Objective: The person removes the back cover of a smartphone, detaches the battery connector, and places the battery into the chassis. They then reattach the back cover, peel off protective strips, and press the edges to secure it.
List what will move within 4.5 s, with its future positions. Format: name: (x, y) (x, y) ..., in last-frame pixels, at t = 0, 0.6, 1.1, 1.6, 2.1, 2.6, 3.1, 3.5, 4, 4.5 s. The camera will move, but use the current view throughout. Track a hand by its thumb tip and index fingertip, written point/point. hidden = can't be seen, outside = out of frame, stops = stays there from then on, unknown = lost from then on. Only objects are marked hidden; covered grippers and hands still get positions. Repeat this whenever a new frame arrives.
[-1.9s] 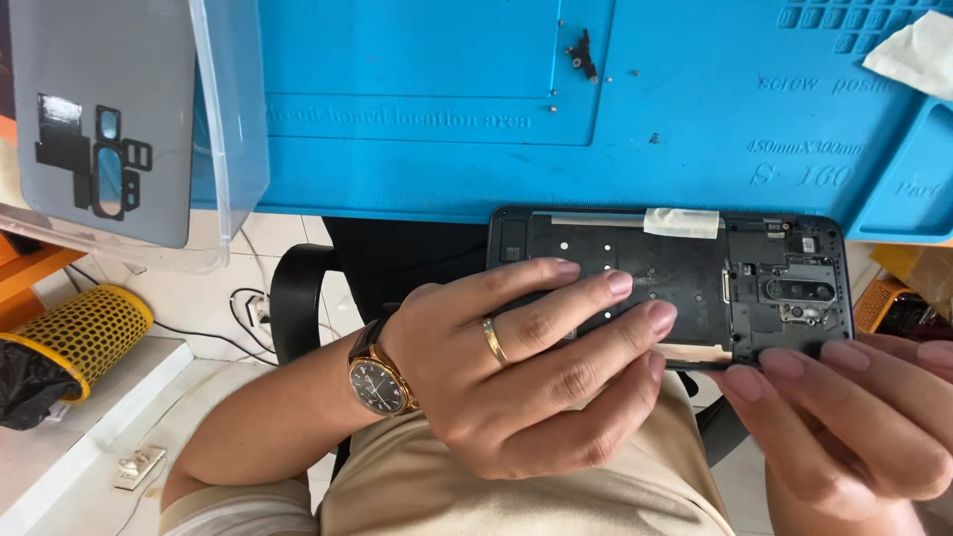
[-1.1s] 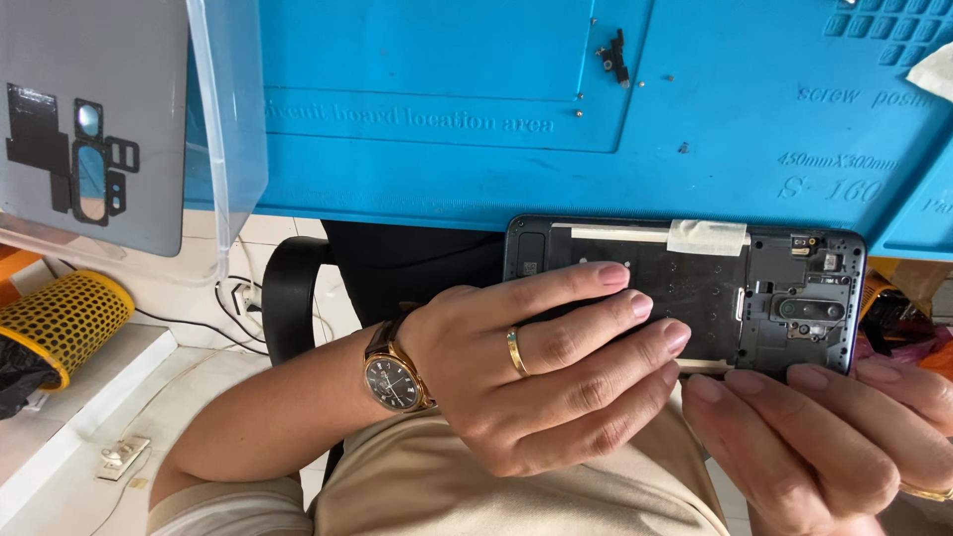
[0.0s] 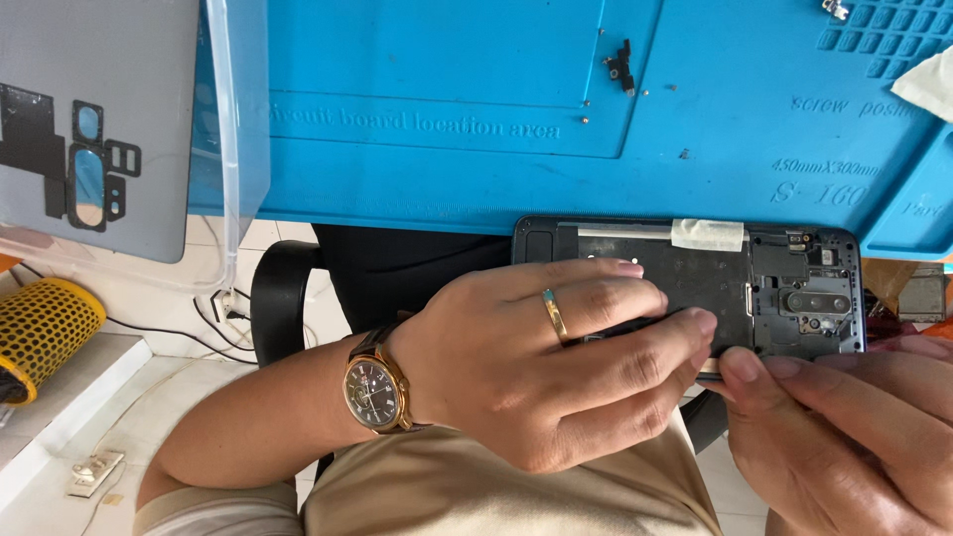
dark smartphone without back cover: (689, 301) (701, 300) (726, 270) (724, 257) (695, 259) (679, 247) (713, 263) (709, 276) (678, 306) (670, 297)
left hand: (691, 384)/(685, 362) (742, 361)/(699, 361) (739, 315)/(758, 289) (719, 285)/(756, 305) (647, 317)/(688, 315) (600, 288)/(651, 291) (717, 332)/(736, 293) (783, 341)/(786, 326) (699, 379)/(679, 382) (666, 395)/(673, 365)
right hand: (754, 377)/(735, 369) (756, 379)/(798, 355) (785, 327)/(828, 292) (770, 284)/(790, 299) (795, 289)/(754, 281) (780, 273)/(777, 244) (824, 311)/(897, 268) (795, 352)/(822, 317) (758, 381)/(724, 397) (707, 397)/(687, 390)

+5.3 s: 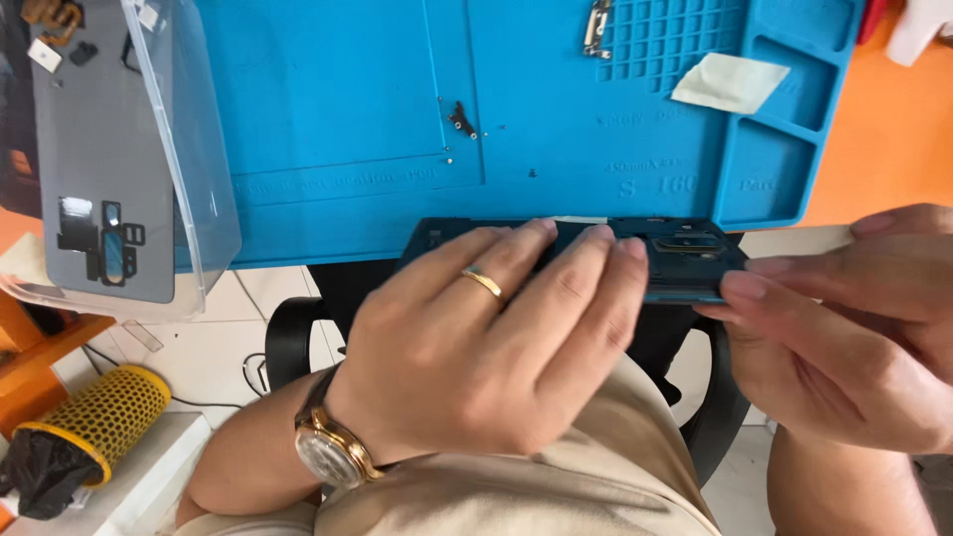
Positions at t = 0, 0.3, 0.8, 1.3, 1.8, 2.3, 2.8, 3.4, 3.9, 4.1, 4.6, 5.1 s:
dark smartphone without back cover: (578, 261) (662, 302) (534, 350) (556, 233) (544, 242) (559, 252) (492, 278) (408, 274) (403, 280) (410, 280) (431, 275) (510, 264)
short masking tape strip: (578, 220) (668, 231) (561, 307) (541, 237) (532, 245) (554, 276) (553, 325) (573, 325) (592, 326) (653, 313) (686, 200) (723, 76)
left hand: (636, 299)/(631, 259) (600, 322)/(617, 292) (542, 383)/(576, 407) (459, 295)/(430, 239) (465, 265)/(469, 258) (491, 283)/(447, 291) (448, 319)/(437, 350) (389, 293)/(393, 338) (375, 273)/(399, 307) (387, 254)/(401, 297) (409, 247)/(405, 289) (449, 277)/(445, 303)
right hand: (735, 296)/(743, 300) (810, 331)/(835, 233) (642, 391)/(652, 343) (627, 244)/(629, 200) (612, 232)/(601, 233) (717, 276)/(678, 220) (580, 319)/(585, 313) (580, 357)/(625, 283) (608, 319)/(601, 336) (688, 313)/(683, 341) unknown

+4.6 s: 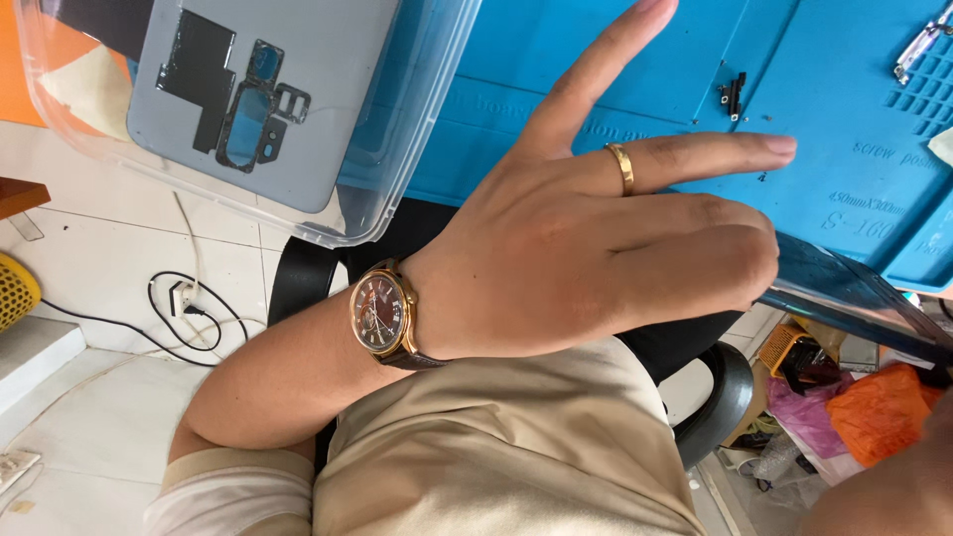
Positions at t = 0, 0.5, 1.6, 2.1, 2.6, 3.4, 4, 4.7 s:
dark smartphone without back cover: (792, 275) (813, 279) (858, 286) (858, 298) (825, 303) (867, 302) (875, 306) outside
short masking tape strip: (865, 245) (943, 133) hidden hidden hidden hidden hidden hidden
left hand: (744, 231)/(717, 280) (723, 274)/(701, 301) (775, 308)/(758, 302) (750, 305)/(746, 312) (719, 312)/(716, 307) (765, 295)/(753, 301) (771, 300)/(770, 301) (778, 404)/(790, 397)

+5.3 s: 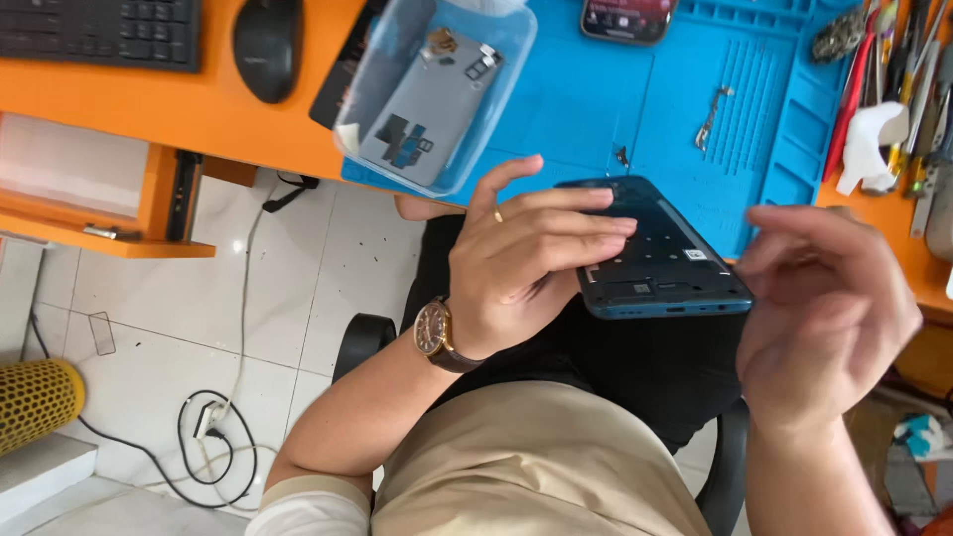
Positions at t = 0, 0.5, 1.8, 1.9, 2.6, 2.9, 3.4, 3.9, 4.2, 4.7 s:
dark smartphone without back cover: (651, 249) (672, 198) (570, 316) (562, 312) hidden hidden hidden (251, 78) (270, 103) (279, 118)
grey phone back cover: (432, 107) (432, 107) (432, 107) (432, 107) (432, 107) (432, 107) (432, 107) (432, 107) (446, 114) (450, 120)
orange flex cable with white sensor: (439, 43) (439, 43) (439, 43) (439, 43) (439, 43) (439, 43) (439, 43) (439, 43) (441, 51) (433, 70)
clear plastic container: (435, 89) (435, 89) (435, 89) (435, 89) (435, 89) (435, 89) (435, 89) (435, 89) (463, 81) (459, 95)
left hand: (593, 233)/(618, 247) (550, 192)/(593, 150) (534, 338)/(616, 328) (526, 334)/(611, 322) (472, 364)/(595, 347) (435, 338)/(574, 335) (300, 311)/(501, 316) (202, 108)/(314, 42) (229, 150)/(340, 69) (235, 153)/(353, 93)
right hand: (846, 303)/(763, 218) (694, 284)/(685, 305) (601, 276)/(596, 246) (586, 267)/(584, 234) (509, 96)/(517, 73) (574, 139)/(592, 129) (489, 180)/(477, 174) (458, 165)/(477, 153) (467, 148)/(472, 161) (492, 138)/(495, 159)

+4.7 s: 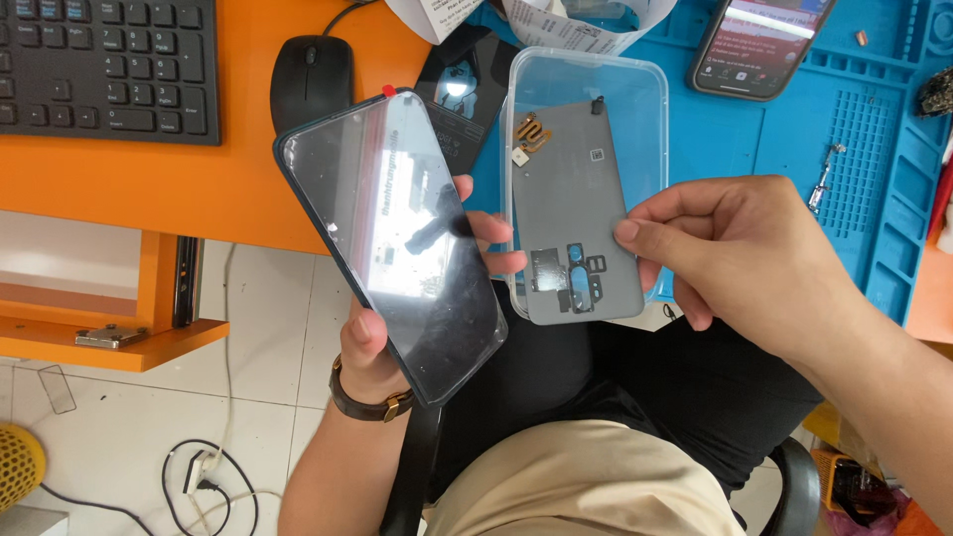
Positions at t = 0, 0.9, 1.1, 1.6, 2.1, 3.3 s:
dark smartphone without back cover: (393, 246) (351, 207) (326, 196) (316, 219) (293, 216) (704, 435)
grey phone back cover: (575, 211) (738, 224) (691, 214) (677, 201) stops
orange flex cable with white sensor: (529, 137) (711, 146) (663, 143) (656, 148) (656, 148) (862, 157)
left hand: (368, 324)/(461, 188) (337, 292)/(398, 150) (314, 295)/(388, 155) (249, 305)/(344, 167) (235, 302)/(338, 169) (690, 433)/(676, 384)
right hand: (620, 227)/(622, 250) (780, 255)/(782, 259) (720, 253)/(721, 257) (727, 216)/(723, 206) (698, 146)/(688, 133) (871, 179)/(896, 165)

